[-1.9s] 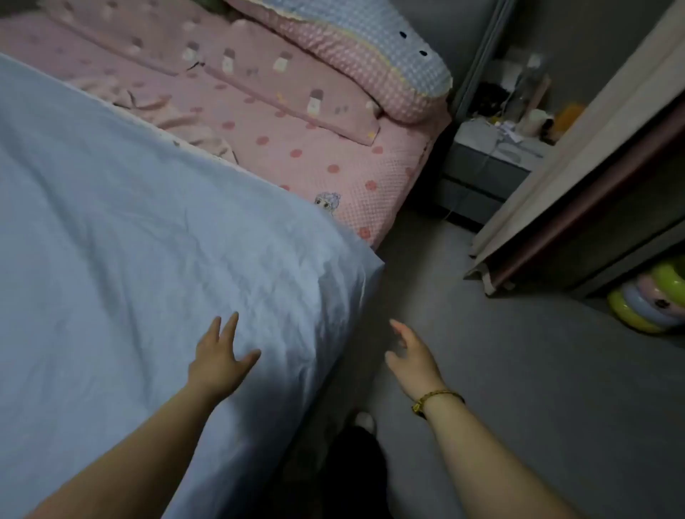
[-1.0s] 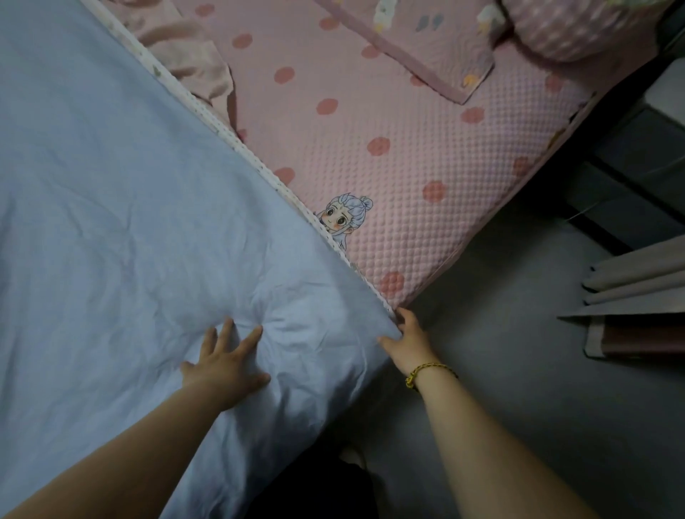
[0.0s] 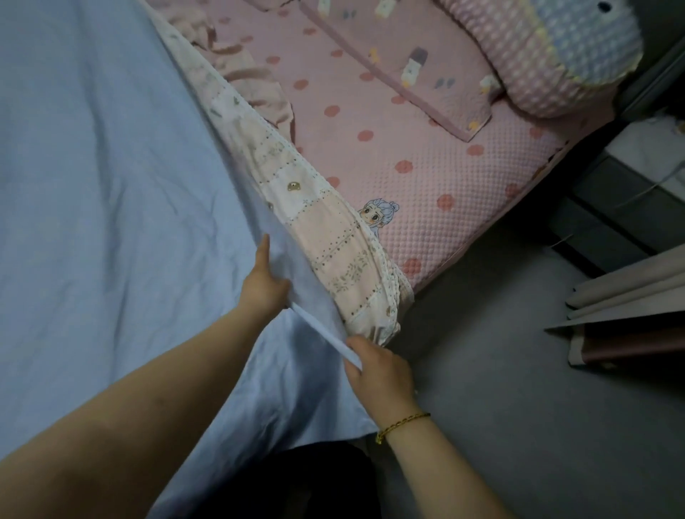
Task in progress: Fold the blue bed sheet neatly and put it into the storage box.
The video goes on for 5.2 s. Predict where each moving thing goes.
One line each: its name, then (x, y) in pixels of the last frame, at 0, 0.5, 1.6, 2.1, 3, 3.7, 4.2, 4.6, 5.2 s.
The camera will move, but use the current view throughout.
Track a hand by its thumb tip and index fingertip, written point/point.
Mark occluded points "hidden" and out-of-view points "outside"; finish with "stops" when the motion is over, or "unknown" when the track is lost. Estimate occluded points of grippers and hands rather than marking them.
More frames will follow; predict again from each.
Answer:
light blue bed sheet: (118, 257) (31, 260) outside outside (34, 305) (35, 304) (33, 284) (53, 290) (37, 305)
left hand: (282, 277)/(265, 230) (117, 418)/(137, 376) outside outside outside outside outside outside outside
right hand: (339, 359)/(342, 364) (203, 473)/(213, 468) outside outside outside outside outside outside outside

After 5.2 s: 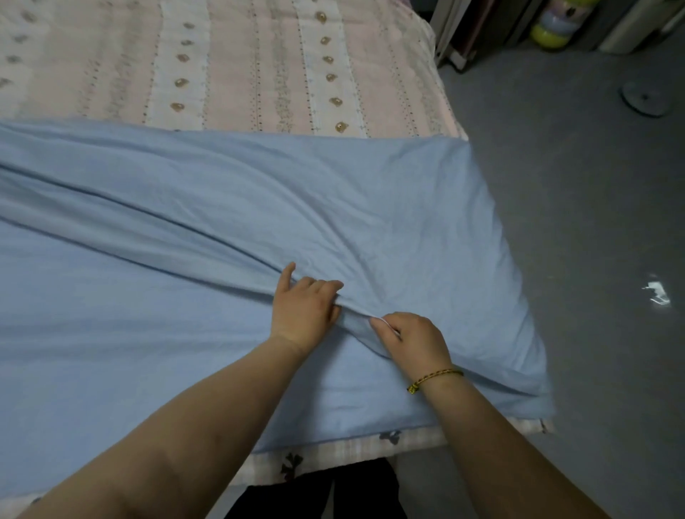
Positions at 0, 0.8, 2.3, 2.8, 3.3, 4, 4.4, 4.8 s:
light blue bed sheet: (214, 268) (175, 281) (155, 295) (72, 275) (48, 264) (20, 292) outside outside
left hand: (329, 309)/(327, 302) (183, 350)/(170, 331) (159, 440)/(174, 429) (88, 364)/(108, 372) (15, 326)/(35, 327) outside outside outside
right hand: (366, 313)/(394, 343) (349, 347)/(371, 378) (350, 476)/(338, 428) (127, 377)/(128, 375) (88, 333)/(115, 352) (91, 421)/(101, 415) outside outside

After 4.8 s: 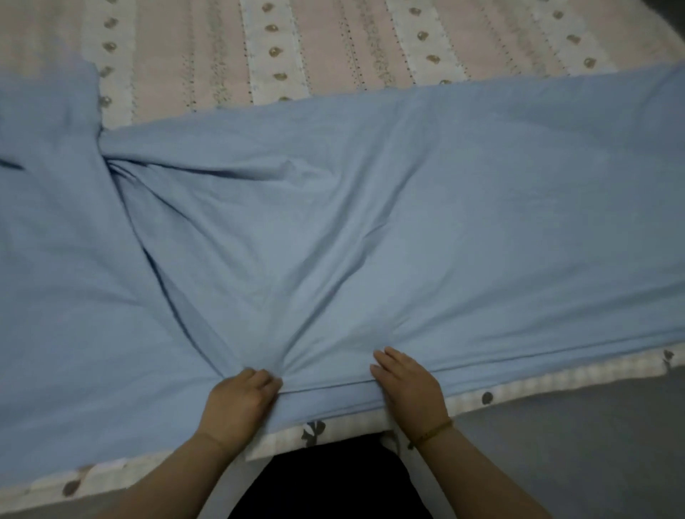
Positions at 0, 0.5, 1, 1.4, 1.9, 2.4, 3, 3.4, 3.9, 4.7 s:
light blue bed sheet: (359, 235) (365, 257) (332, 255) (259, 261) (173, 277) (190, 291) (93, 292) (72, 295) (68, 303) outside
left hand: (270, 395)/(271, 395) (261, 426)/(265, 414) (193, 389)/(202, 376) (97, 314)/(110, 318) outside/(14, 389) outside/(29, 409) outside outside outside outside
right hand: (385, 355)/(373, 368) (427, 377)/(409, 378) (320, 449)/(310, 417) (169, 405)/(162, 374) (116, 393)/(145, 387) (124, 468)/(124, 437) (40, 371)/(31, 372) outside/(38, 439) outside outside

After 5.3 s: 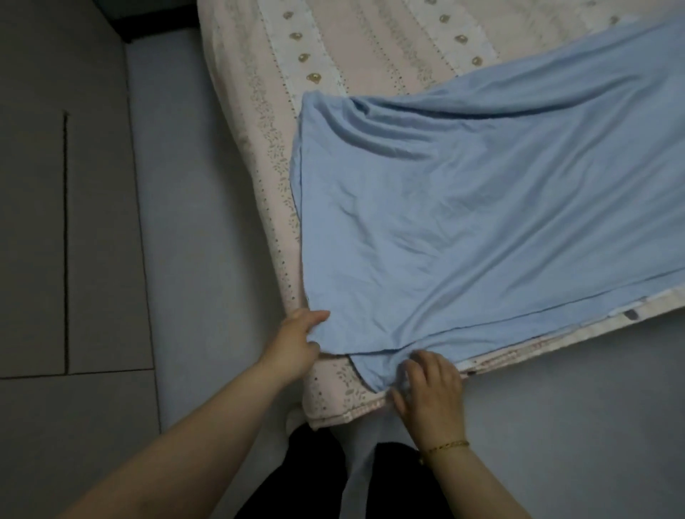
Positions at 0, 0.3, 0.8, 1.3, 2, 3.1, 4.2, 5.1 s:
light blue bed sheet: (535, 193) (554, 201) (560, 213) (562, 215) (583, 149) (504, 148) (658, 168) (636, 154)
left hand: (306, 332)/(318, 305) (335, 355)/(333, 362) (332, 330)/(339, 344) (335, 348)/(352, 341) (318, 220)/(323, 214) (255, 117)/(272, 98) (471, 334)/(465, 289) (566, 322)/(548, 284)
right hand: (389, 392)/(404, 363) (375, 395)/(400, 365) (398, 372)/(393, 367) (355, 402)/(362, 396) (431, 278)/(454, 262) (357, 208)/(390, 205) (582, 317)/(577, 306) outside

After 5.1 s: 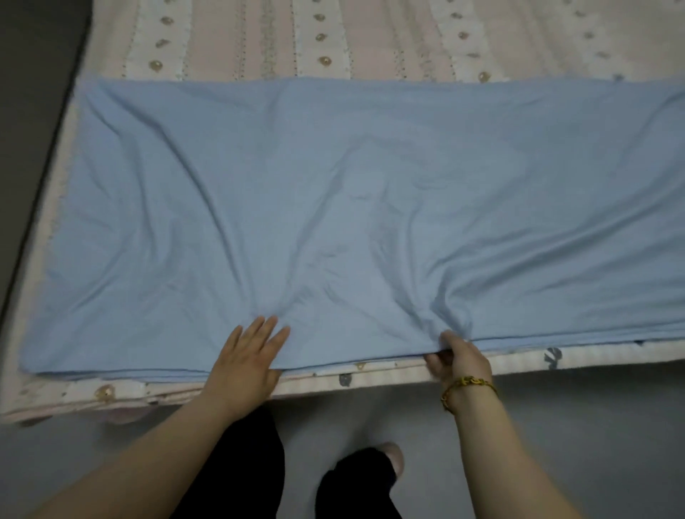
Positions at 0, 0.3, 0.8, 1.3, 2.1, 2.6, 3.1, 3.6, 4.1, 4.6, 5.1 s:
light blue bed sheet: (396, 214) (440, 218) (509, 202) (629, 203) (684, 192) outside outside outside outside outside outside
left hand: (278, 373)/(284, 329) (422, 367)/(416, 318) (478, 343)/(480, 304) (666, 323)/(648, 300) outside outside outside outside outside outside outside
right hand: (437, 332)/(437, 331) (529, 317)/(527, 317) (620, 299)/(624, 296) outside/(678, 320) outside outside outside outside outside outside outside

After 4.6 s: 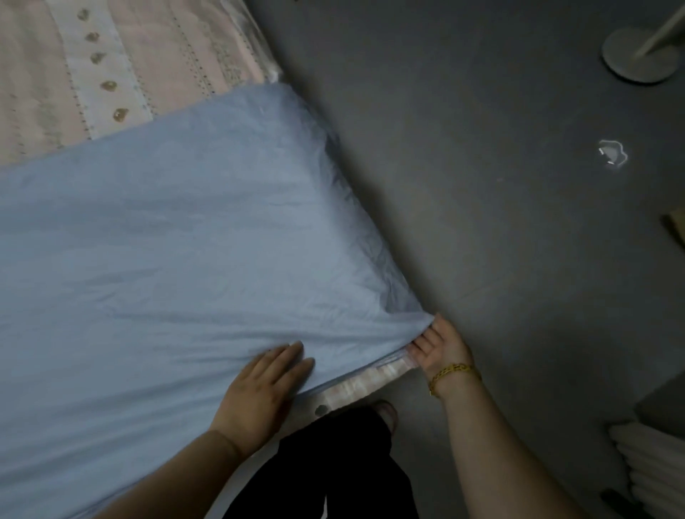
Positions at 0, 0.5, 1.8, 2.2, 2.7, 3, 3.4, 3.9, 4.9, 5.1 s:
light blue bed sheet: (150, 278) (196, 264) (284, 247) (290, 223) (257, 190) (185, 179) (106, 1) (110, 75) (103, 49) outside
left hand: (293, 382)/(307, 354) (357, 374)/(367, 333) (409, 292)/(406, 281) (448, 265)/(447, 250) (437, 186)/(460, 178) (417, 152)/(441, 133) (476, 9)/(444, 43) (420, 87)/(450, 80) (460, 145)/(518, 17) outside
right hand: (426, 310)/(408, 310) (452, 352)/(445, 348) (424, 289)/(409, 303) (443, 280)/(434, 277) (463, 191)/(456, 182) (429, 133)/(429, 110) (410, 81)/(400, 82) (415, 122)/(403, 126) (371, 90)/(347, 94) (349, 73)/(310, 71)

